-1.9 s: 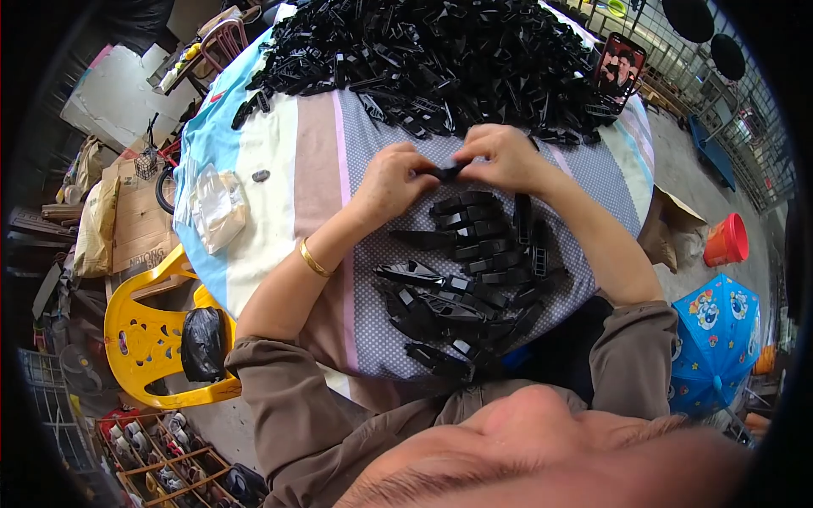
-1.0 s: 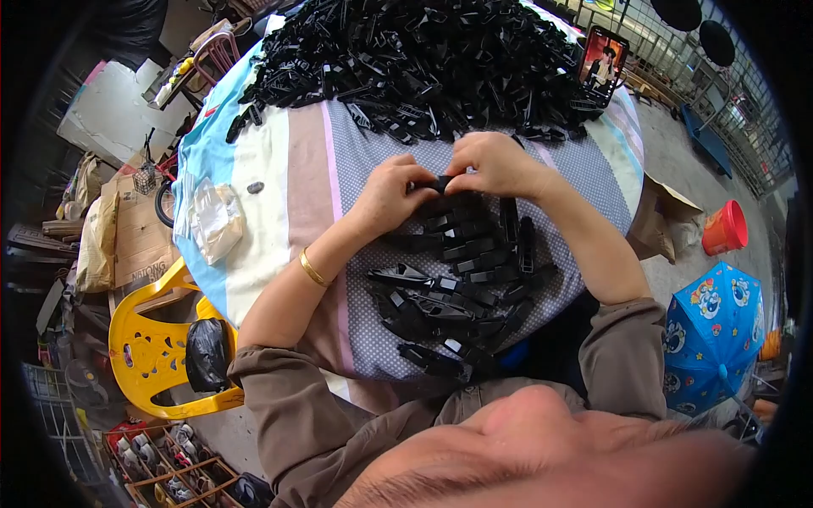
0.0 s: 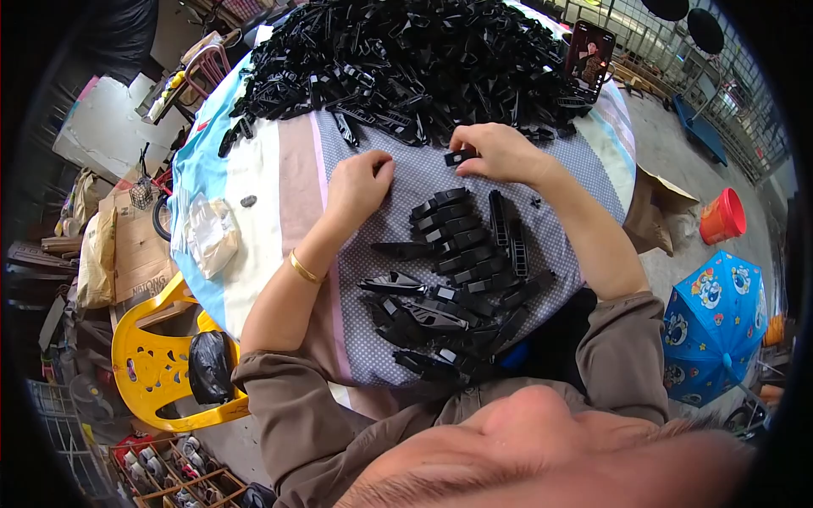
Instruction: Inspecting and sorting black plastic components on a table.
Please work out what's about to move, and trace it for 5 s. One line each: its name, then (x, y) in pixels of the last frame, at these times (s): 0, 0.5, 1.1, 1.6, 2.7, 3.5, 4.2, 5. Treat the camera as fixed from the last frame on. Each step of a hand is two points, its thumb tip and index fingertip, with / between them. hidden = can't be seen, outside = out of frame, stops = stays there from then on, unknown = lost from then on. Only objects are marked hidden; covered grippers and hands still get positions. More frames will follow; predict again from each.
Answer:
long black plastic component: (379, 166) (412, 175) (420, 198) (420, 198) hidden hidden hidden hidden
short black plastic clip: (460, 156) (441, 168) (444, 185) (444, 185) (444, 185) hidden hidden hidden
long black plastic component: hidden hidden hidden (400, 169) (424, 177) (417, 177) hidden hidden
short black plastic clip: hidden hidden hidden (499, 129) (469, 154) (438, 172) hidden hidden
left hand: (388, 167)/(386, 151) (411, 185)/(408, 168) (400, 159)/(386, 143) (390, 177)/(393, 162) (412, 188)/(414, 172) (420, 186)/(417, 173) (404, 148)/(413, 125) (407, 189)/(406, 173)
right hand: (457, 165)/(453, 147) (446, 174)/(439, 157) (462, 143)/(464, 125) (495, 141)/(496, 119) (472, 162)/(463, 147) (445, 179)/(437, 167) (467, 140)/(473, 115) (510, 114)/(511, 101)

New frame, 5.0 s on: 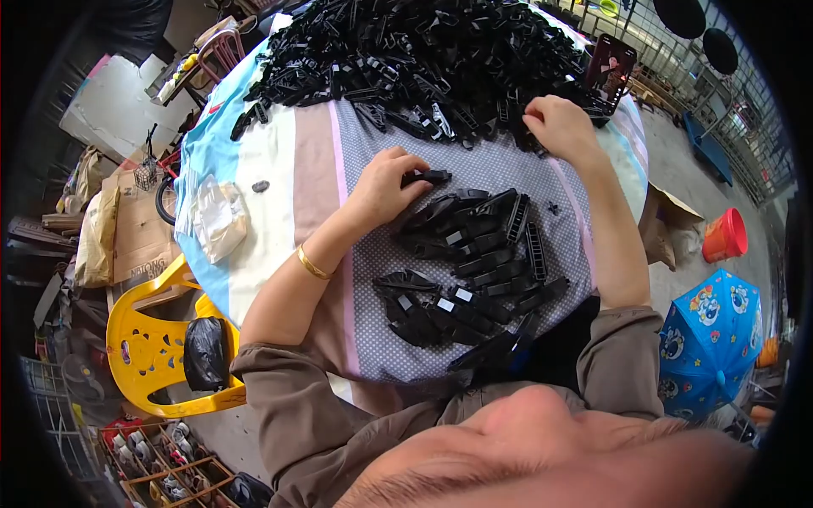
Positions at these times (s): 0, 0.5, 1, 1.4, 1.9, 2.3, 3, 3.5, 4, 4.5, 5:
long black plastic component: (427, 177) (429, 174) (430, 174) (433, 175) (428, 174) (435, 176) (448, 197) (448, 197) (448, 197) hidden hidden
short black plastic clip: hidden (519, 137) (478, 163) (469, 167) (459, 161) (465, 171) (475, 190) (475, 190) (475, 190) hidden hidden
long black plastic component: hidden hidden hidden hidden hidden hidden hidden (418, 161) (431, 168) (448, 207) (438, 193)
left hand: (424, 186)/(423, 169) (431, 184)/(426, 166) (433, 186)/(429, 167) (429, 189)/(433, 166) (411, 175)/(416, 158) (425, 185)/(423, 170) (415, 153)/(433, 122) (400, 159)/(416, 144) (408, 177)/(413, 163) (441, 225)/(446, 207) (424, 203)/(425, 186)
right hand: (530, 119)/(531, 106) (523, 148)/(510, 127) (477, 171)/(471, 154) (463, 177)/(455, 160) (459, 179)/(453, 159) (471, 181)/(465, 164) (497, 128)/(512, 105) (520, 156)/(526, 137) (487, 133)/(479, 108) (471, 193)/(458, 179) (468, 181)/(460, 164)

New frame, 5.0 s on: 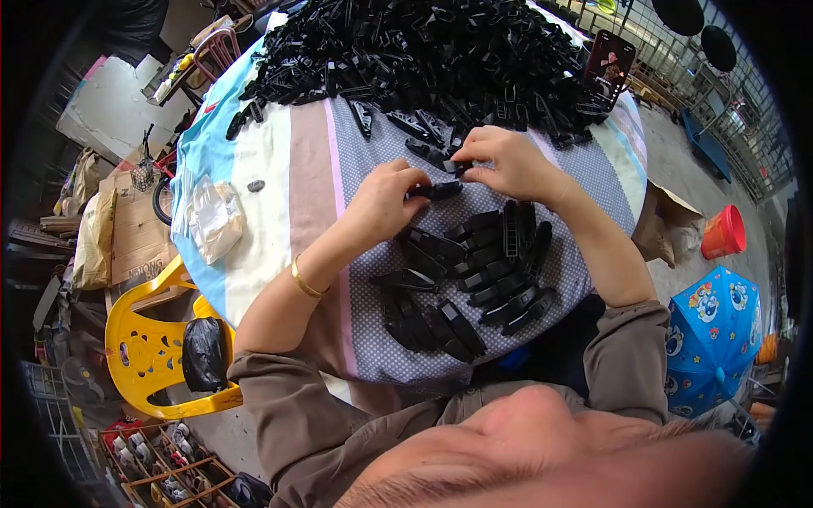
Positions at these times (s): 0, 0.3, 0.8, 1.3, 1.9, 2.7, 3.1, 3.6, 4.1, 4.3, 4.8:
long black plastic component: (436, 190) (436, 188) (443, 213) (443, 213) (443, 213) hidden hidden hidden hidden hidden hidden
short black plastic clip: (461, 166) (467, 182) (471, 205) (471, 205) (471, 205) hidden hidden hidden hidden hidden hidden
long black plastic component: (428, 154) (428, 154) (428, 154) (437, 180) (410, 168) (432, 177) (446, 203) hidden hidden hidden hidden
short black plastic clip: hidden hidden hidden (485, 114) (466, 177) (458, 170) (473, 197) hidden hidden hidden hidden
short black plastic clip: hidden hidden hidden hidden hidden hidden hidden (454, 139) (455, 154) (470, 160) (454, 163)
left hand: (422, 201)/(423, 184) (421, 198)/(417, 183) (442, 203)/(440, 188) (431, 189)/(431, 173) (419, 171)/(414, 158) (426, 188)/(422, 172) (448, 206)/(443, 197) (432, 189)/(432, 174) (429, 196)/(433, 177) (424, 186)/(427, 163) (418, 179)/(421, 156)
right hand: (466, 178)/(458, 161) (474, 189)/(467, 174) (491, 155)/(482, 145) (497, 121)/(486, 103) (469, 185)/(461, 174) (462, 179)/(457, 163) (485, 146)/(485, 125) (461, 149)/(449, 136) (454, 163)/(444, 140) (477, 168)/(469, 152) (460, 179)/(452, 162)

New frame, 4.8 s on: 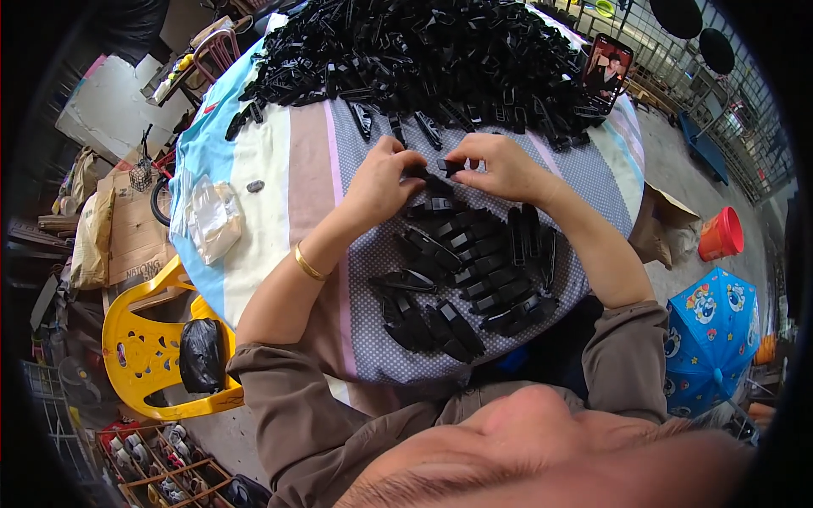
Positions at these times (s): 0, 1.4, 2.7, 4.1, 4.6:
long black plastic component: (431, 179) (441, 203) hidden hidden hidden
short black plastic clip: (452, 165) (469, 198) hidden hidden hidden
long black plastic component: hidden (425, 140) (428, 176) hidden hidden
short black plastic clip: hidden (494, 139) (460, 171) hidden hidden
left hand: (417, 181)/(420, 158) (424, 159)/(419, 141) (427, 188)/(424, 171) (425, 180)/(421, 163) (429, 184)/(429, 169)
right hand: (459, 181)/(451, 164) (483, 147)/(484, 136) (467, 181)/(460, 163) (464, 169)/(456, 150) (468, 169)/(459, 152)

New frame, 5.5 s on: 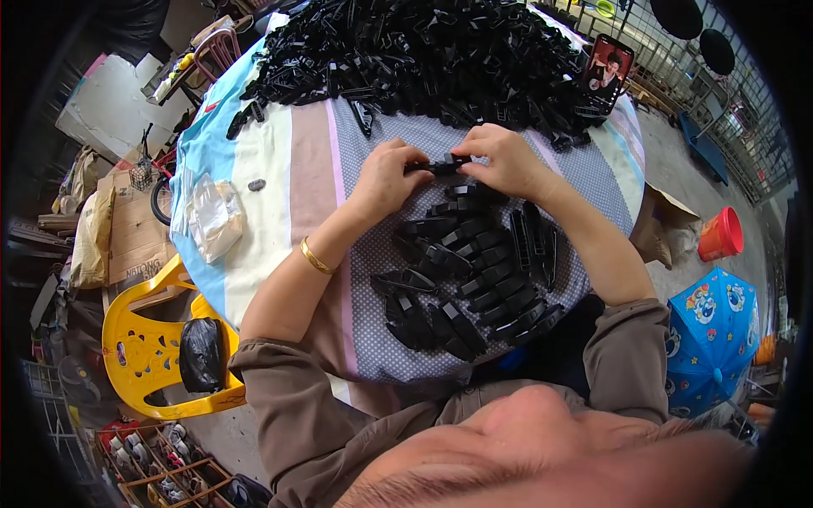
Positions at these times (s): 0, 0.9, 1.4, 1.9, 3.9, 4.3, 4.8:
long black plastic component: hidden hidden hidden (420, 153) (434, 186) (464, 213) hidden
left hand: (421, 177)/(421, 160) (431, 180)/(423, 165) (438, 175)/(430, 166) (413, 164)/(413, 144) (443, 198)/(439, 184) (458, 224)/(459, 208) (482, 255)/(501, 240)
right hand: (462, 169)/(455, 152) (471, 170)/(462, 156) (484, 155)/(481, 146) (507, 125)/(511, 106) (461, 173)/(455, 155) (586, 85)/(590, 92) (503, 91)/(508, 88)

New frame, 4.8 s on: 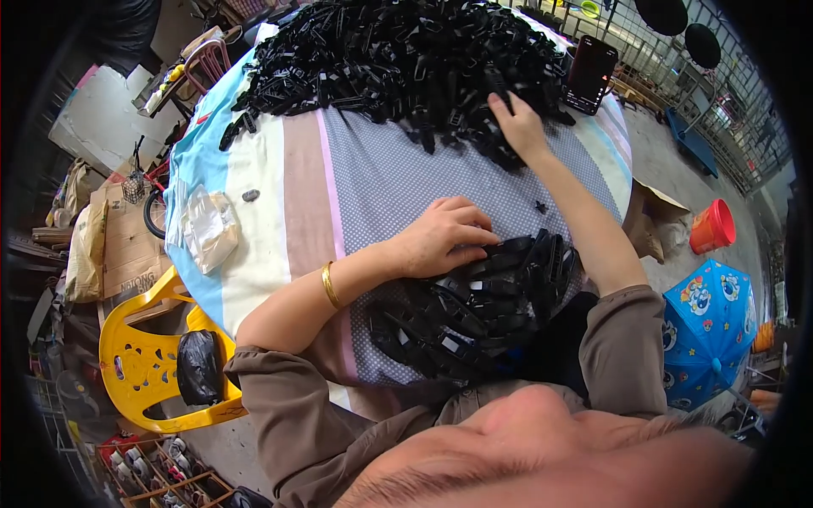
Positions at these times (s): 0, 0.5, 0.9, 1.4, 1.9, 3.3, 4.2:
long black plastic component: hidden hidden (419, 187) (426, 210) (423, 203) (432, 208) (432, 208)
short black plastic clip: hidden hidden (475, 162) (469, 184) (450, 196) (461, 206) (461, 206)
left hand: (474, 257)/(492, 241) (455, 185)/(466, 171) (408, 203)/(410, 180) (417, 221)/(421, 192) (419, 215)/(410, 198) (421, 189)/(414, 168) (392, 200)/(402, 181)
right hand: (488, 97)/(493, 93) (485, 126)/(481, 113) (483, 173)/(484, 158) (477, 193)/(470, 178) (461, 205)/(453, 189) (443, 166)/(431, 149) (450, 167)/(443, 146)

